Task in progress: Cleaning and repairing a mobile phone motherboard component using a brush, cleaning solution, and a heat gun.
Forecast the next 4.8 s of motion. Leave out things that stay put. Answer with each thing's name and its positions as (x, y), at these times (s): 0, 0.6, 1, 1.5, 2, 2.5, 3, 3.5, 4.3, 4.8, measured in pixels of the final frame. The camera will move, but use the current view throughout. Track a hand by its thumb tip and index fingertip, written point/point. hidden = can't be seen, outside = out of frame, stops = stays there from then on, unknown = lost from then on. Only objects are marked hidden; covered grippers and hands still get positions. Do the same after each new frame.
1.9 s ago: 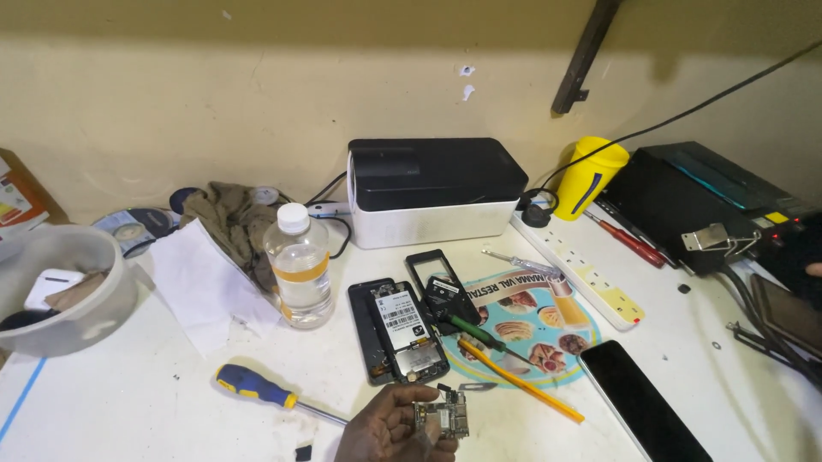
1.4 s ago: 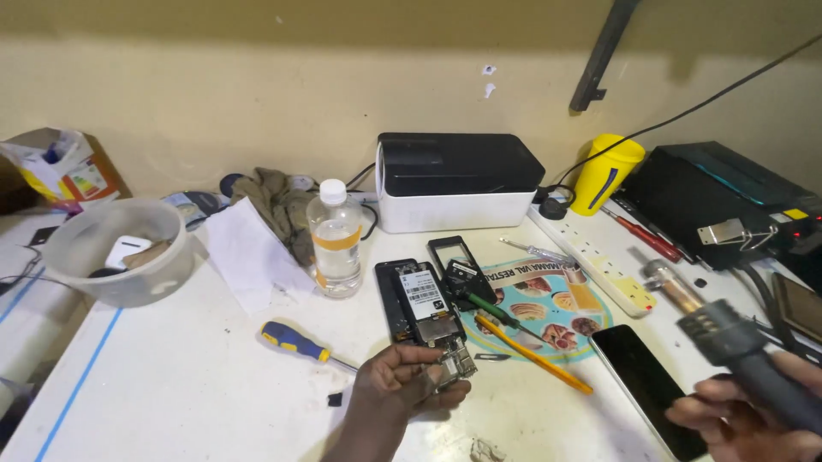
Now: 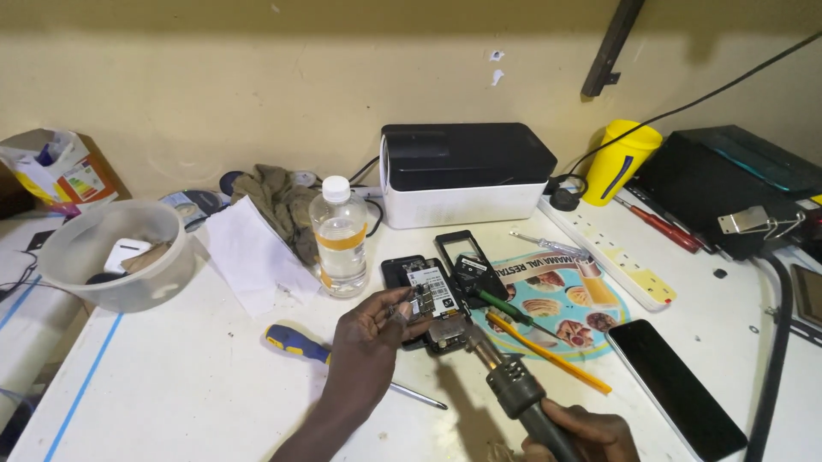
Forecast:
small phone motherboard: (417, 303) (417, 306) (423, 297) (440, 276) (434, 277) (412, 259) (409, 259) (411, 257) (417, 261) (417, 261)
black heat gun with hose: (529, 411) (499, 419) (502, 412) (495, 412) (499, 402) (506, 339) (507, 312) (512, 333) (526, 340) (521, 341)
left hand: (408, 311)/(414, 291) (407, 309)/(421, 287) (410, 298)/(417, 280) (426, 279)/(435, 259) (415, 284)/(428, 264) (397, 265)/(406, 247) (396, 263)/(405, 253) (403, 264)/(407, 254) stops
right hand: (539, 417)/(533, 415) (512, 434)/(512, 418) (505, 398)/(493, 434) (509, 391)/(486, 425) (502, 459)/(509, 391) (501, 367)/(507, 318) (510, 318)/(514, 295) (529, 340)/(527, 314) (535, 342)/(537, 322) (533, 345)/(535, 323)

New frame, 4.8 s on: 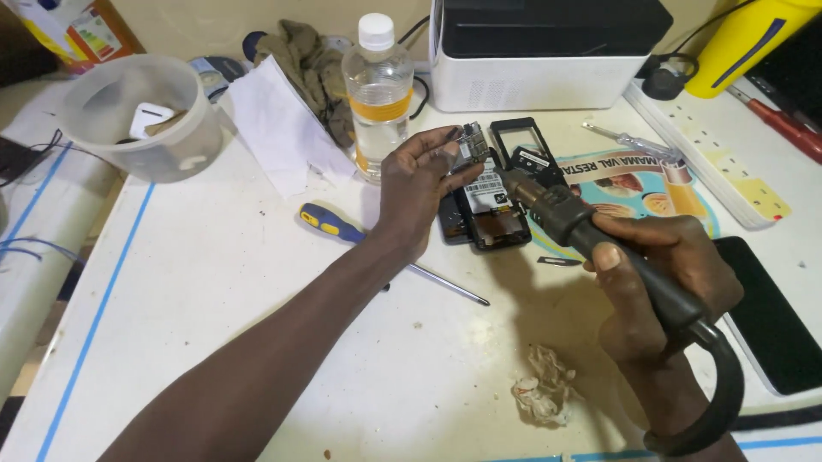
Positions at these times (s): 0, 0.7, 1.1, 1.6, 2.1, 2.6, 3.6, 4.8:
black heat gun with hose: (593, 243) (608, 245) (625, 228) (638, 239) (616, 231) (636, 216) (616, 209) (614, 223)
right hand: (611, 247)/(615, 223) (635, 245)/(632, 220) (647, 235)/(652, 212) (670, 246)/(664, 221) (641, 232)/(638, 211) (654, 225)/(656, 201) (633, 219)/(634, 198) (624, 229)/(628, 214)

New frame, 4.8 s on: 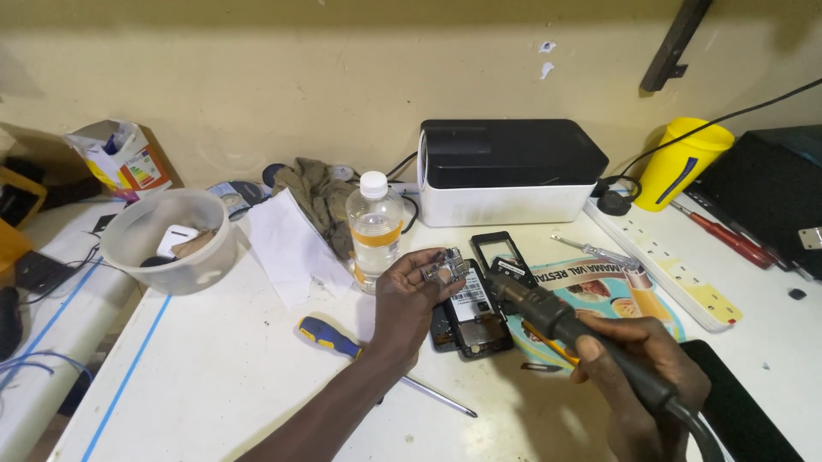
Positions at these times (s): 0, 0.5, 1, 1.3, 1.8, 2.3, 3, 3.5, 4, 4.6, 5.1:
black heat gun with hose: (575, 335) (573, 334) (571, 340) (554, 354) (575, 329) (572, 346) (575, 335) (575, 354) (591, 330) (580, 340) (577, 344)
left hand: (447, 273)/(442, 254) (451, 274)/(449, 256) (441, 268)/(445, 257) (439, 268)/(443, 256) (440, 270)/(444, 258) (426, 253)/(445, 253) (442, 271)/(443, 255) (431, 266)/(439, 253) (455, 294)/(442, 247) (449, 294)/(443, 251) (436, 272)/(439, 251)
right hand: (583, 341)/(587, 326) (587, 338)/(592, 319) (583, 342)/(590, 323) (568, 355)/(567, 334) (585, 338)/(590, 321) (596, 349)/(587, 329) (591, 341)/(588, 324) (596, 351)/(588, 333) (611, 332)/(608, 323) (605, 337)/(598, 328) (598, 341)/(591, 332)

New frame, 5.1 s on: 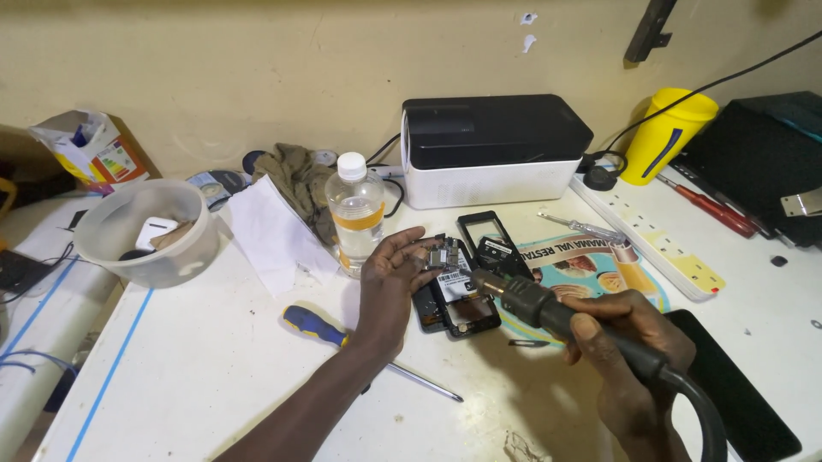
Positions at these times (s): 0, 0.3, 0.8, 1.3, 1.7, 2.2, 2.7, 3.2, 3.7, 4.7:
small phone motherboard: (443, 257) (448, 267) (450, 268) (453, 270) stops
black heat gun with hose: (560, 318) (577, 314) (574, 319) (601, 316) (596, 326) (592, 319) (582, 332) (598, 310) (588, 316) (593, 307)
left hand: (421, 254)/(424, 232) (420, 256)/(424, 233) (425, 260)/(426, 231) (432, 261)/(431, 227) (430, 266)/(433, 228) (430, 267)/(436, 231) (429, 269)/(437, 231) (424, 273)/(436, 231) (431, 269)/(438, 232) (435, 273)/(439, 233)
right hand: (580, 315)/(573, 306) (596, 312)/(586, 306) (600, 308)/(590, 306) (627, 311)/(617, 310) (621, 314)/(611, 317) (618, 312)/(611, 311) (608, 319)/(600, 318) (622, 308)/(618, 308) (613, 311)/(604, 304) (615, 307)/(610, 304)

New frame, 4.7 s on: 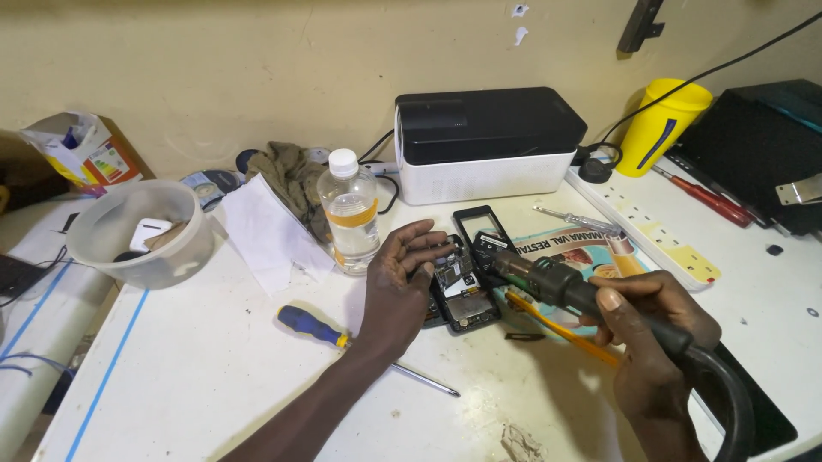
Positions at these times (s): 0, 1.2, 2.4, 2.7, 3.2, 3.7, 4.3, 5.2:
small phone motherboard: (450, 268) (447, 270) (434, 253) (434, 254) (430, 251) (422, 255) (416, 263) (421, 262)
black heat gun with hose: (586, 298) (625, 294) (597, 300) (595, 296) (592, 307) (607, 302) (593, 305) (597, 300)
left hand: (428, 267)/(432, 227) (460, 286)/(461, 255) (422, 241)/(435, 238) (424, 243)/(434, 239) (424, 257)/(427, 230) (412, 244)/(430, 231) (402, 225)/(438, 249) (438, 250)/(429, 215)
right hand: (607, 296)/(603, 294) (654, 288)/(648, 292) (626, 301)/(617, 299) (623, 297)/(615, 292) (627, 304)/(618, 302) (643, 298)/(629, 296) (630, 303)/(612, 298) (630, 297)/(613, 292)

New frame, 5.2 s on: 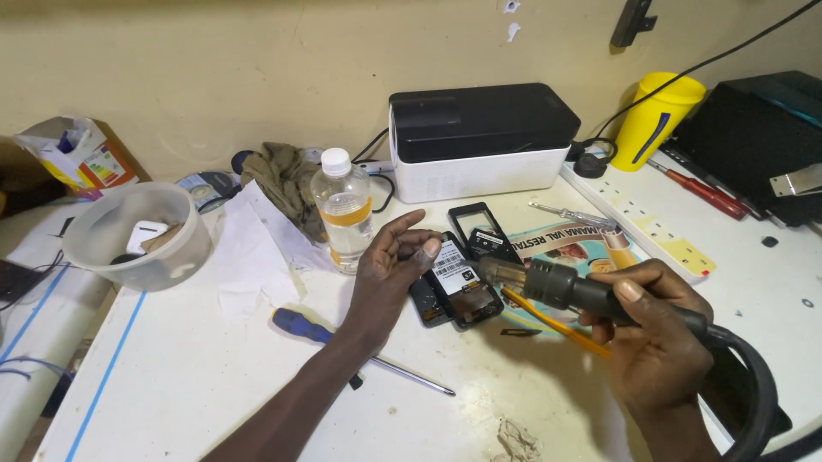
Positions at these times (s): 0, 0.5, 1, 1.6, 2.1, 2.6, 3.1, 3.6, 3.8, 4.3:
left hand: (434, 248)/(425, 213) (428, 243)/(420, 213) (431, 243)/(433, 230) (422, 236)/(428, 233) (421, 236)/(427, 233) (416, 233)/(425, 233) (413, 236)/(420, 228) stops
right hand: (625, 291)/(609, 287) (635, 285)/(626, 289) (639, 288)/(623, 290) (637, 288)/(621, 290) (631, 286)/(614, 287) (635, 289)/(612, 288) (637, 290)/(615, 290) (627, 290)/(609, 289) (629, 291)/(611, 290) (638, 289)/(616, 290)

